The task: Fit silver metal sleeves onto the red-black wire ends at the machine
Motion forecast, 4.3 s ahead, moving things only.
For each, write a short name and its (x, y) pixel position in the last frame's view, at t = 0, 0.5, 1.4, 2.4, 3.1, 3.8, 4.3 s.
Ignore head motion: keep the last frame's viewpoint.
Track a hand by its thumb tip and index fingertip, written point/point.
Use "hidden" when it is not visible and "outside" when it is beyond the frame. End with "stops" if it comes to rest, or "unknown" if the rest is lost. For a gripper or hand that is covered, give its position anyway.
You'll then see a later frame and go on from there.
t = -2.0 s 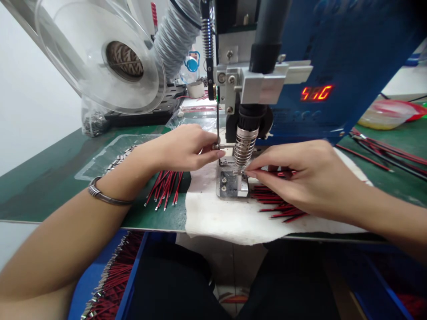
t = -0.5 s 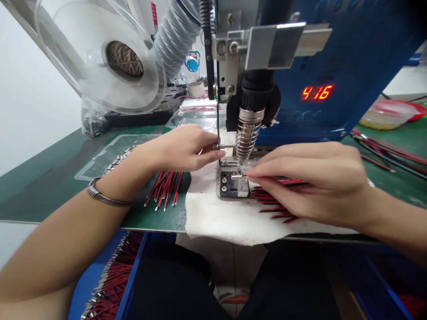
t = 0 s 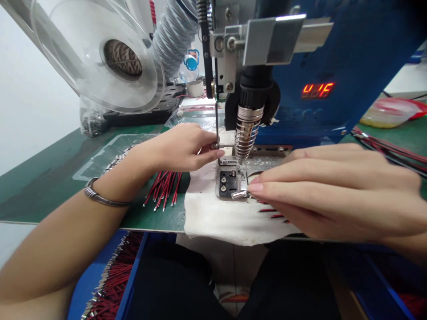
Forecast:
red-black wire with silver sleeve: (249, 191) (249, 187) (252, 197) (245, 184) (249, 165) (248, 165) (246, 174)
right hand: (260, 188)/(254, 201) (263, 183)/(255, 200) (268, 190)/(257, 209) (260, 184)/(254, 192) (260, 164)/(256, 172) (265, 165)/(256, 174) (261, 171)/(254, 180)

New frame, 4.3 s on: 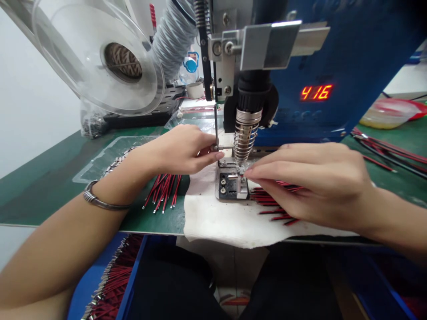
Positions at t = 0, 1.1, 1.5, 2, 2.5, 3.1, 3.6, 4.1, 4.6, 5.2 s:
red-black wire with silver sleeve: (246, 176) (247, 166) (248, 166) (247, 165) (247, 165) (246, 165) (246, 166) (246, 175) (249, 187) (253, 194)
right hand: (260, 173)/(254, 182) (267, 166)/(257, 173) (267, 165)/(256, 172) (267, 164)/(256, 171) (266, 164)/(257, 170) (263, 167)/(254, 170) (265, 167)/(255, 171) (265, 172)/(259, 181) (293, 203)/(267, 199) (279, 203)/(264, 202)

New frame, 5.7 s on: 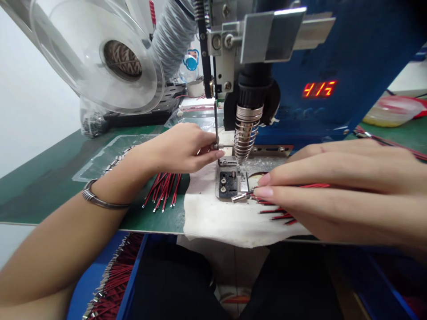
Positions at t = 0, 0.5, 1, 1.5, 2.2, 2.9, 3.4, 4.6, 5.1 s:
red-black wire with silver sleeve: (253, 193) (253, 193) (252, 194) (253, 194) (252, 192) (251, 190) (249, 203) (251, 227) (250, 222)
right hand: (275, 196)/(262, 201) (279, 197)/(263, 201) (274, 192)/(263, 202) (274, 193)/(260, 202) (275, 190)/(261, 201) (267, 180)/(255, 193) (251, 202)/(245, 212) (243, 200)/(254, 215) (238, 194)/(252, 214)

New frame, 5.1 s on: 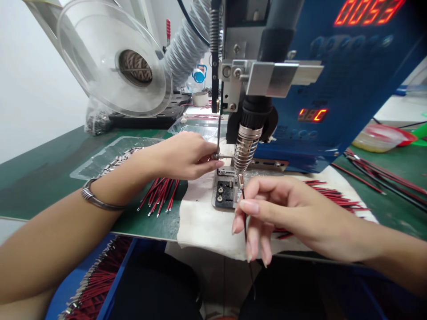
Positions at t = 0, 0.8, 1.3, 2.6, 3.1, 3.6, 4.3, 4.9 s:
red-black wire with silver sleeve: (246, 233) (247, 241) (248, 239) (249, 243) (250, 243) (251, 243) stops
right hand: (236, 205)/(247, 225) (237, 208)/(248, 229) (239, 208)/(244, 233) (239, 213)/(250, 234) (239, 215)/(252, 233) (240, 218)/(251, 232) (241, 218)/(254, 238) (242, 220)/(250, 236)

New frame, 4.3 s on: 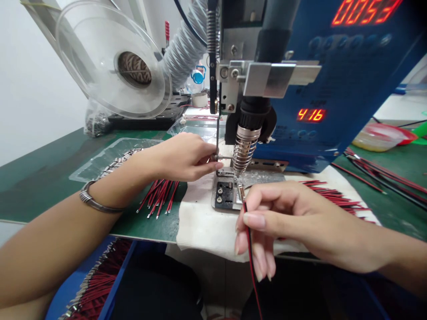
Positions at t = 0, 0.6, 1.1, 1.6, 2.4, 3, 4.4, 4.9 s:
red-black wire with silver sleeve: (250, 249) (251, 249) (252, 249) (252, 249) outside (384, 266) hidden hidden
right hand: (240, 220)/(253, 240) (241, 223)/(249, 239) (241, 224)/(250, 243) (243, 227)/(251, 243) (398, 159)/(396, 163) (360, 244)/(346, 238) unknown

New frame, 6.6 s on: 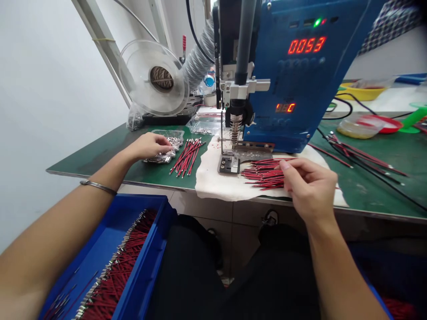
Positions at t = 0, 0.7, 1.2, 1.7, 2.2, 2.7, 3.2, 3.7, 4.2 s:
small silver metal sleeve: hidden (211, 145) (214, 160) (215, 160) (213, 152) (212, 145) (225, 144) (226, 150) (232, 152)
red-black wire: hidden hidden hidden hidden hidden (261, 158) (265, 150) (250, 154) (254, 150)
left hand: (176, 149)/(169, 151) (209, 144)/(209, 148) (217, 158)/(211, 161) (219, 162)/(209, 163) (214, 148)/(210, 155) (211, 137)/(207, 146) (225, 140)/(221, 145) (226, 145)/(226, 149) (230, 148)/(229, 151)
right hand: (282, 162)/(280, 172) (265, 173)/(268, 187) (264, 176)/(271, 195) (262, 168)/(266, 174) (260, 161)/(257, 165) (257, 160)/(257, 166) (254, 151)/(254, 155) (239, 155)/(241, 160) (241, 150)/(242, 157)

